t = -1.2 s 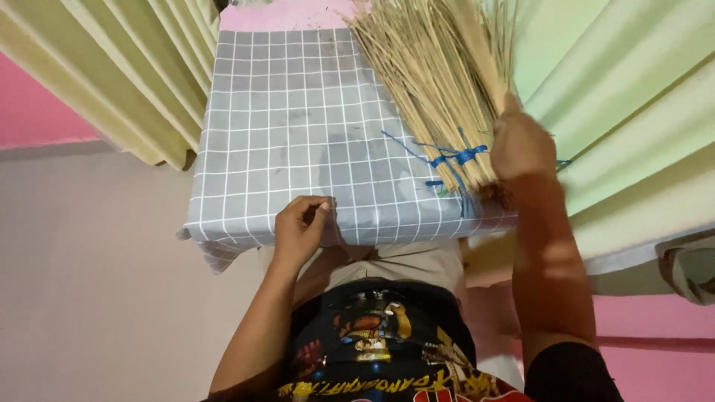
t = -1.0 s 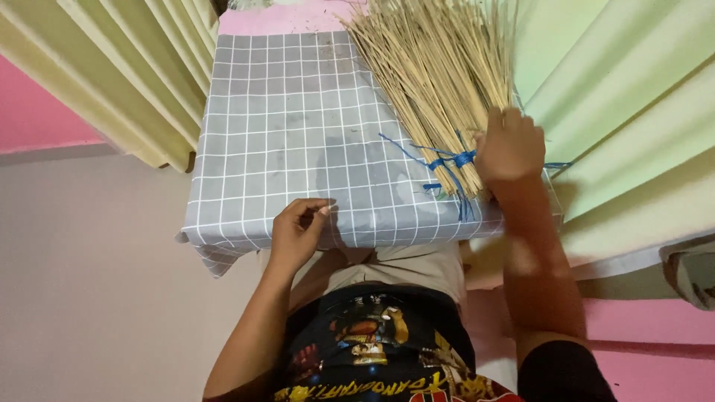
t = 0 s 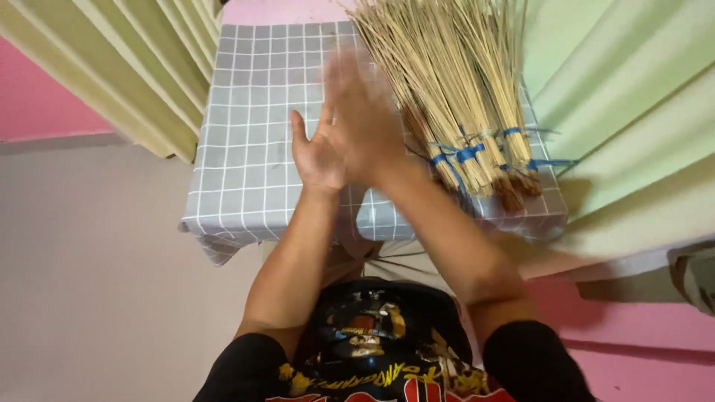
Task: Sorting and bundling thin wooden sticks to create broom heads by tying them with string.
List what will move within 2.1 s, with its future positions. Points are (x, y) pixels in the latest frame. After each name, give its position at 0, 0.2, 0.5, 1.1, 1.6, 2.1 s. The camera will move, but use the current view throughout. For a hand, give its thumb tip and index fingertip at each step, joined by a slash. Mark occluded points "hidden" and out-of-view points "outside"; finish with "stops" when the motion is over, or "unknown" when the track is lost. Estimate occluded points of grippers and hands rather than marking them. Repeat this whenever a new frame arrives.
left hand: (294, 137)/(320, 96) (293, 98)/(333, 81) (273, 112)/(316, 89) (192, 178)/(223, 130) (182, 223)/(197, 184) (300, 208)/(347, 189)
right hand: (322, 108)/(347, 46) (327, 123)/(319, 82) (329, 140)/(333, 107) (458, 144)/(450, 82) (528, 243)/(545, 191) (373, 287)/(373, 224)

